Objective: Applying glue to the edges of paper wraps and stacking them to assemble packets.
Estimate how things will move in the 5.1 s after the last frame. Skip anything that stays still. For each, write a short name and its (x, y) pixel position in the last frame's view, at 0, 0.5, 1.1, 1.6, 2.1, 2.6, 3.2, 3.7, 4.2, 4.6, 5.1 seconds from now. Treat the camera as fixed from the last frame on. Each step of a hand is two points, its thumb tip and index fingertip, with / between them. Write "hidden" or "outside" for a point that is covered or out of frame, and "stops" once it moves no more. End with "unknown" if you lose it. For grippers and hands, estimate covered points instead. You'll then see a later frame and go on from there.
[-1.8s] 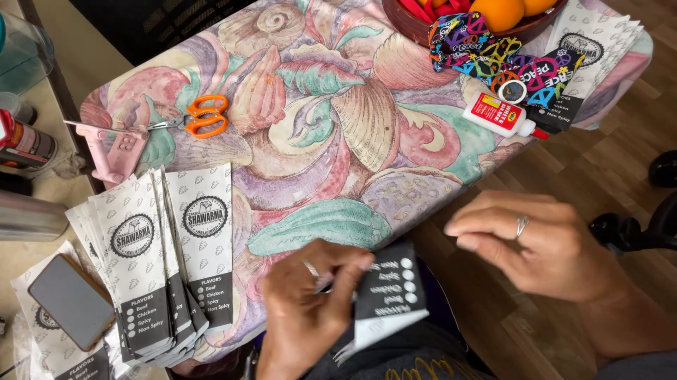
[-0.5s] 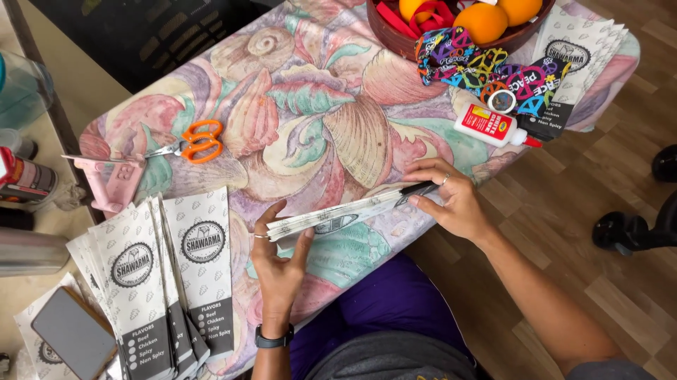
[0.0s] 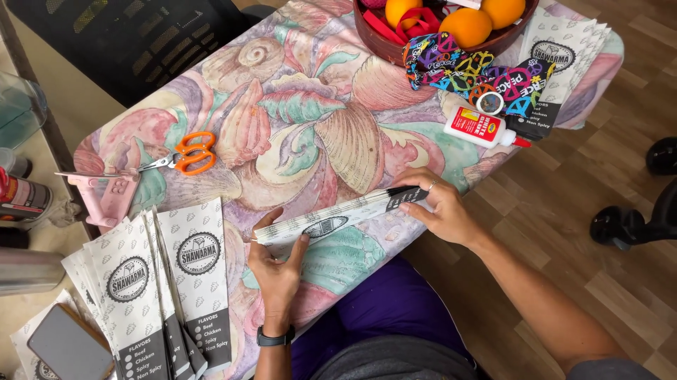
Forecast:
squared stack of shawarma wraps: (338, 216) (340, 218) (400, 147) (564, 65) hidden hidden hidden hidden hidden hidden hidden
shawarma paper wrap: (201, 281) (201, 281) (201, 281) (201, 281) (201, 281) (254, 225) (272, 215) (281, 216) (283, 216) (285, 216) (288, 213)
shawarma paper wrap: hidden hidden hidden hidden hidden (179, 271) (200, 253) stops
left hand: (304, 234)/(282, 212) (307, 238)/(283, 215) (274, 242)/(236, 215) (207, 255)/(188, 249) (167, 276)/(153, 251) (257, 223)/(214, 223) (302, 282)/(296, 266) (332, 286)/(326, 281) (325, 277)/(320, 277) (325, 283)/(321, 278) (259, 312)/(256, 285)
right hand: (401, 203)/(395, 186) (398, 204)/(397, 190) (482, 166)/(466, 159) (555, 85)/(569, 66) (550, 70)/(548, 51) unknown

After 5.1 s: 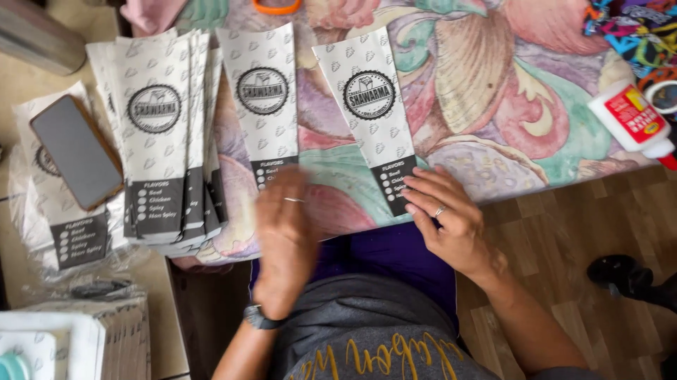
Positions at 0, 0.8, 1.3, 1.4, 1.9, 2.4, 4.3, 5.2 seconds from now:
shawarma paper wrap: (374, 119) (533, 80) stops
shawarma paper wrap: (266, 114) (369, 100) (381, 119) (381, 120) (380, 119) (384, 117) (517, 87) (517, 87)
shawarma paper wrap: hidden hidden hidden hidden hidden hidden (204, 130) (375, 114)
left hand: (304, 211)/(314, 182) (404, 213)/(398, 195) (407, 220)/(403, 211) (407, 219)/(403, 209) (405, 207)/(400, 200) (398, 209)/(410, 186) (186, 197)/(176, 150) (251, 199)/(259, 157)
right hand: (410, 202)/(401, 190) (411, 208)/(409, 190) (412, 214)/(412, 208) (413, 212)/(412, 208) (412, 204)/(416, 202) (472, 186)/(465, 178) (530, 166)/(524, 157) (390, 213)/(381, 189)

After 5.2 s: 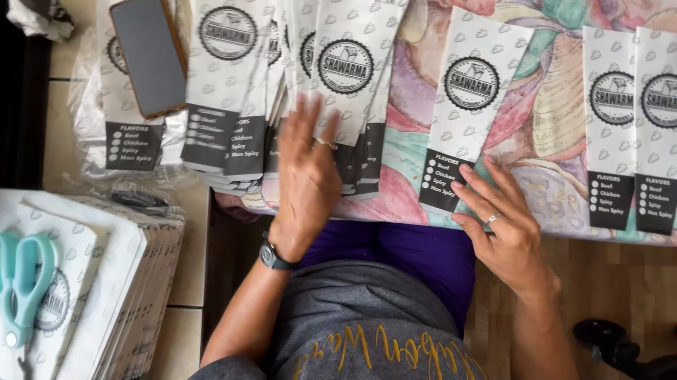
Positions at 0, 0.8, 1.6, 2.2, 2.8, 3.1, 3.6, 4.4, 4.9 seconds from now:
shawarma paper wrap: (465, 109) (455, 114) (458, 114) (567, 125) (577, 126) stops
shawarma paper wrap: hidden hidden hidden hidden hidden hidden (442, 118) (492, 119) (491, 118)
fanned bunch of shawarma wraps: (341, 95) (337, 94) (337, 94) (337, 94) (342, 94) (394, 113) (341, 107) (339, 102) (339, 102)
left hand: (314, 156)/(340, 115) (446, 213)/(440, 208) (441, 211)/(463, 192) (543, 221)/(570, 201) (355, 157)/(391, 119) (447, 172)/(451, 143) (366, 160)/(393, 116) (449, 208)/(461, 175) (469, 222)/(484, 204)
right hand: (451, 213)/(452, 186) (453, 213)/(456, 212) (511, 210)/(507, 197) (611, 223)/(622, 211) (604, 219)/(608, 212) (481, 210)/(481, 196) (448, 221)/(454, 199) (473, 223)/(491, 197) (486, 223)/(492, 213)

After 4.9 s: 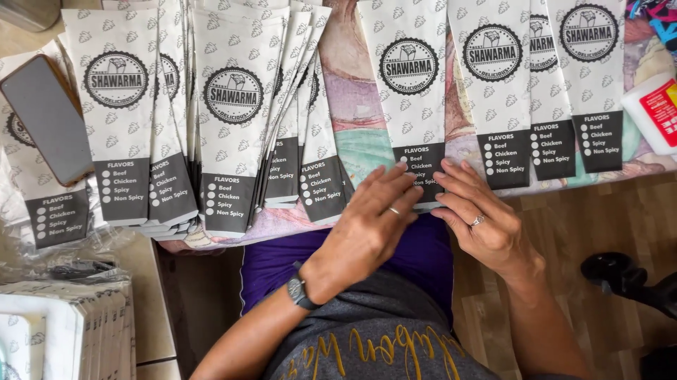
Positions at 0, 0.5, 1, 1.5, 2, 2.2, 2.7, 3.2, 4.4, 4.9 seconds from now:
shawarma paper wrap: (413, 95) (413, 95) (414, 95) (422, 93) (454, 86) stops
shawarma paper wrap: hidden hidden hidden hidden hidden hidden (331, 138) (329, 132) (395, 135) (381, 107)
fanned bunch of shawarma wraps: (243, 121) (243, 121) (243, 121) (243, 121) (243, 121) (243, 121) (229, 123) stops
left hand: (409, 209)/(419, 189) (427, 202)/(424, 196) (427, 196)/(425, 188) (423, 197)/(441, 173) (426, 187)/(446, 163) (337, 178)/(347, 148) (306, 172)/(301, 140) (312, 173)/(304, 137) (308, 172)/(302, 144) (383, 230)/(384, 207)
right hand: (428, 206)/(430, 194) (435, 198)/(438, 195) (436, 193)/(441, 190) (515, 178)/(512, 164) (512, 182)/(511, 171) (442, 202)/(444, 181) (373, 227)/(363, 200) (345, 240)/(336, 187) (372, 252)/(389, 194) (383, 230)/(391, 193)

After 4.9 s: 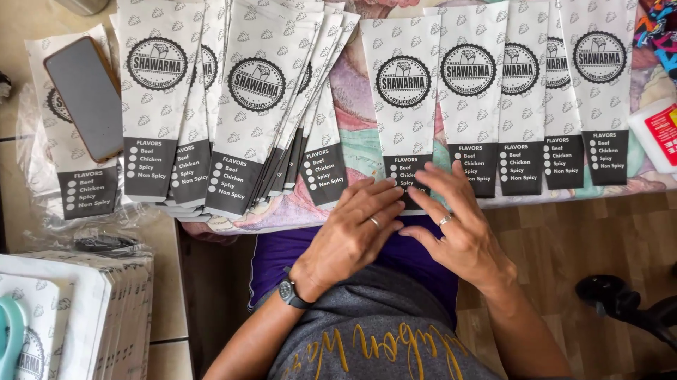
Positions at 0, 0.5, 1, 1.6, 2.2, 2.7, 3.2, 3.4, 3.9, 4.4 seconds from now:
shawarma paper wrap: (405, 109) (405, 104) (407, 106) (407, 104) (406, 104) (418, 103) (424, 100) stops
shawarma paper wrap: (323, 125) (323, 125) (323, 125) (323, 125) (323, 125) (323, 125) (326, 121) (337, 116) (370, 106) (372, 106)
left hand: (401, 223)/(404, 202) (417, 211)/(411, 195) (417, 207)/(412, 203) (416, 207)/(412, 205) (407, 200)/(413, 195) (420, 201)/(434, 183) (350, 185)/(365, 152) (368, 191)/(372, 154) (391, 199)/(386, 191) (378, 210)/(378, 204)
right hand: (398, 225)/(411, 189) (417, 211)/(423, 194) (424, 207)/(429, 204) (427, 206)/(429, 205) (435, 194)/(436, 198) (481, 188)/(482, 173) (460, 193)/(462, 180) (428, 194)/(430, 179) (408, 204)/(406, 187) (388, 209)/(391, 206)

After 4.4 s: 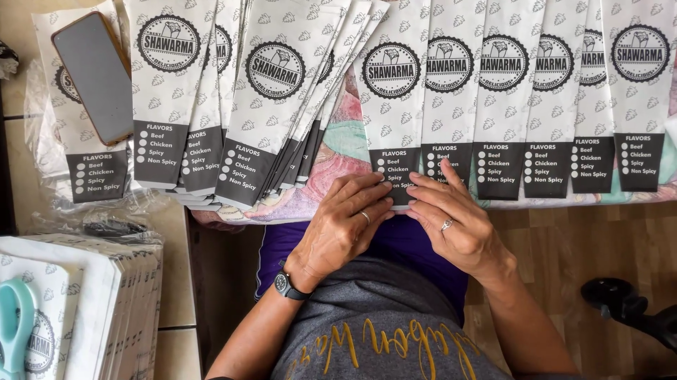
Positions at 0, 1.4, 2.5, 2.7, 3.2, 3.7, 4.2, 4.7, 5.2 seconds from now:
shawarma paper wrap: hidden hidden hidden (162, 117) (324, 110) (343, 90) (341, 101) (334, 107) (333, 107)
fanned bunch of shawarma wraps: (275, 101) (272, 104) (172, 101) stops
left hand: (394, 209)/(395, 202) (322, 132)/(307, 72) (117, 141)/outside (216, 111)/(174, 75) (321, 138)/(351, 101) (355, 124)/(348, 100) (342, 216)/(339, 199) (341, 210)/(335, 209) (310, 195)/(325, 183)
right hand: (405, 209)/(407, 205) (412, 202)/(407, 200) (412, 203)/(407, 200) (412, 202)/(403, 197) (416, 203)/(398, 192) (419, 203)/(402, 194) (348, 212)/(352, 200) (352, 208)/(357, 207) (358, 202)/(357, 201)

